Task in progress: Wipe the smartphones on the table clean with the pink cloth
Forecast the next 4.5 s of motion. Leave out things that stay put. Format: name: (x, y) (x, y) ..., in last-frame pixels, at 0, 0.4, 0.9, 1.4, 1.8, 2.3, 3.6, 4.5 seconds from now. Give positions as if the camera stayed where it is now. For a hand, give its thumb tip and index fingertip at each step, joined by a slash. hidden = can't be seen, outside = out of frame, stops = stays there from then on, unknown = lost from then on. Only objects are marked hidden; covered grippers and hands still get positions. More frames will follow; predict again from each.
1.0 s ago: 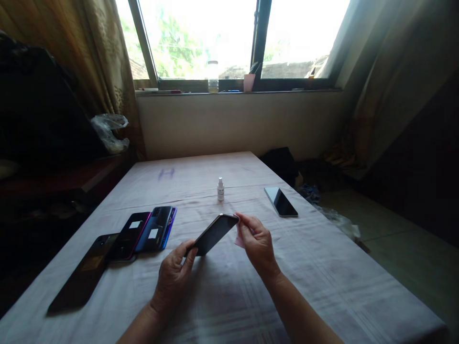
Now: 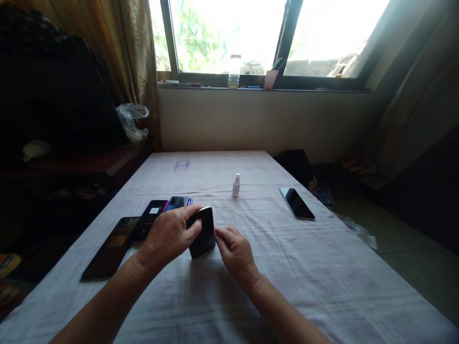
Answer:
silver smartphone: (202, 233) (212, 229) (209, 240) (215, 247) (213, 247) (213, 247) (229, 255) (227, 251)
left hand: (201, 219)/(205, 211) (206, 218)/(205, 214) (193, 239)/(198, 227) (192, 252)/(196, 243) (192, 252)/(195, 240) (193, 253)/(195, 241) (209, 270)/(215, 246) (210, 259)/(214, 231)
right hand: (217, 235)/(208, 231) (234, 229)/(227, 224) (233, 235)/(226, 231) (248, 237)/(241, 233) (246, 246)/(238, 243) (246, 248)/(240, 248) (261, 256)/(251, 255) (261, 263)/(249, 264)

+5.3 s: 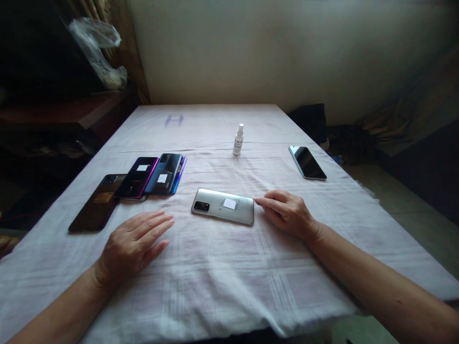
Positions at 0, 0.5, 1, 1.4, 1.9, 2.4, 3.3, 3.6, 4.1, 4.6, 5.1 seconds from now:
silver smartphone: (223, 206) (223, 206) (223, 207) (222, 209) (222, 210) (223, 211) (222, 209) (224, 206) (231, 215) (230, 218) (230, 219)
small pink cloth: (262, 203) (269, 196) (259, 204) (250, 211) hidden hidden hidden hidden hidden hidden hidden
left hand: (166, 236)/(178, 221) (154, 233)/(163, 218) (185, 224)/(188, 207) (208, 216)/(209, 189) (205, 215)/(211, 188) (206, 217)/(210, 188) (203, 216)/(210, 188) (207, 217)/(210, 189) (207, 233)/(214, 201) (211, 234)/(214, 208) (211, 234)/(216, 208)
right hand: (265, 205)/(253, 203) (276, 199)/(264, 196) (256, 201)/(248, 202) (258, 215)/(248, 216) (260, 202)/(250, 199) (258, 203)/(246, 201) (255, 207)/(242, 207) (257, 194)/(245, 192) (256, 196)/(248, 193) (252, 198)/(242, 194) (248, 200)/(239, 195)

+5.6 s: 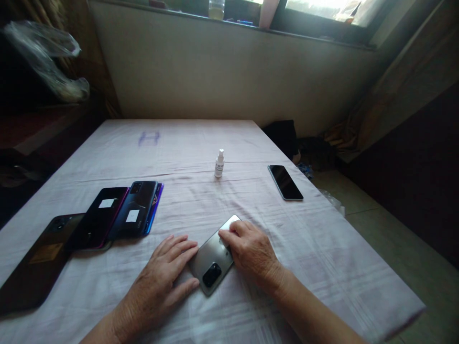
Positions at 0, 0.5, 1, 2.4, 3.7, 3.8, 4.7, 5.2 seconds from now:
silver smartphone: (216, 256) (217, 255) (219, 254) (222, 253) (216, 233) (220, 233) (219, 240) (215, 243)
small pink cloth: hidden hidden (227, 244) (237, 246) (220, 211) (221, 209) hidden hidden
left hand: (195, 278)/(200, 250) (195, 279)/(200, 250) (194, 277)/(201, 249) (192, 277)/(204, 253) (216, 276)/(224, 249) (220, 277)/(229, 246) (195, 231)/(216, 210) (196, 260)/(195, 230)
right hand: (229, 236)/(221, 235) (237, 233)/(226, 229) (236, 250)/(225, 244) (245, 254)/(232, 248) (224, 213)/(217, 212) (223, 209)/(218, 209) (253, 234)/(238, 236) (234, 231)/(226, 230)

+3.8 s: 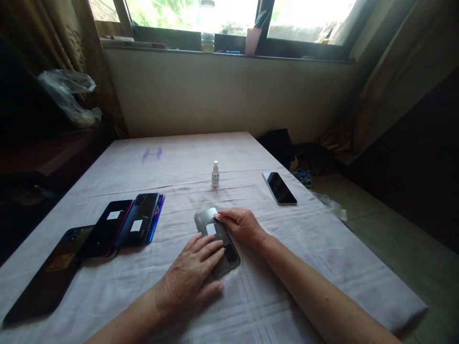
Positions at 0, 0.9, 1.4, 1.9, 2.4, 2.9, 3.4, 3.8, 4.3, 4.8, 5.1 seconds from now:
silver smartphone: (217, 240) (217, 247) (212, 249) (213, 250) stops
small pink cloth: (218, 217) hidden hidden hidden hidden hidden hidden hidden hidden hidden (245, 236)
left hand: (218, 283)/(225, 252) (194, 239)/(213, 218) (195, 268)/(194, 237) (192, 267)/(193, 238) (194, 268)/(193, 239) (199, 274)/(194, 241) stops
right hand: (220, 217)/(215, 217) (248, 239)/(234, 242) (230, 237)/(222, 236) (226, 251)/(217, 246) (224, 247)/(216, 244) (230, 243)/(222, 239) (240, 231)/(232, 230) (244, 230)/(233, 227) (251, 235)/(237, 227) (251, 236)/(239, 229) (255, 245)/(240, 234)

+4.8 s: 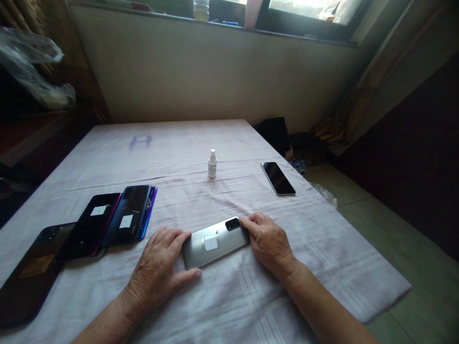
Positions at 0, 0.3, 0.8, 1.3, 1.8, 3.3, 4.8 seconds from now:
small pink cloth: hidden (244, 228) (232, 232) hidden hidden (230, 245) (245, 227)
left hand: (196, 266)/(191, 235) (195, 266)/(191, 235) (197, 267)/(192, 236) (197, 265)/(192, 236) (197, 266)/(191, 236) (198, 267)/(191, 236) (199, 255)/(194, 236)
right hand: (251, 227)/(238, 221) (255, 237)/(239, 226) (238, 237)/(229, 236) (230, 231)/(223, 229) (229, 229)/(223, 229) (231, 250)/(222, 244) (256, 236)/(239, 224)

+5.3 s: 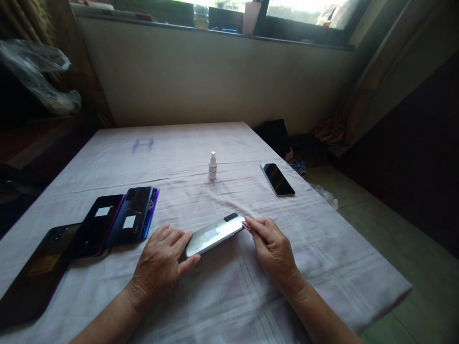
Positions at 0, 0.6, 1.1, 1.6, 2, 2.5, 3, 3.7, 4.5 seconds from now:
silver smartphone: (215, 235) (215, 236) (215, 236) (215, 237) (215, 237) (216, 242) stops
small pink cloth: (246, 225) (245, 221) (244, 220) (245, 222) (246, 223) (249, 235) (237, 234) (233, 235) (244, 229)
left hand: (199, 255)/(194, 236) (199, 256)/(196, 236) (198, 257)/(193, 235) (198, 257)/(193, 235) (199, 257)/(193, 235) (201, 261)/(193, 238) (202, 268)/(196, 239) stops
right hand: (253, 228)/(242, 218) (253, 222)/(238, 216) (251, 222)/(241, 219) (251, 225)/(237, 219) (255, 227)/(241, 222) (264, 237)/(246, 235) (242, 241)/(233, 235) (241, 240)/(230, 236) (253, 233)/(242, 229)

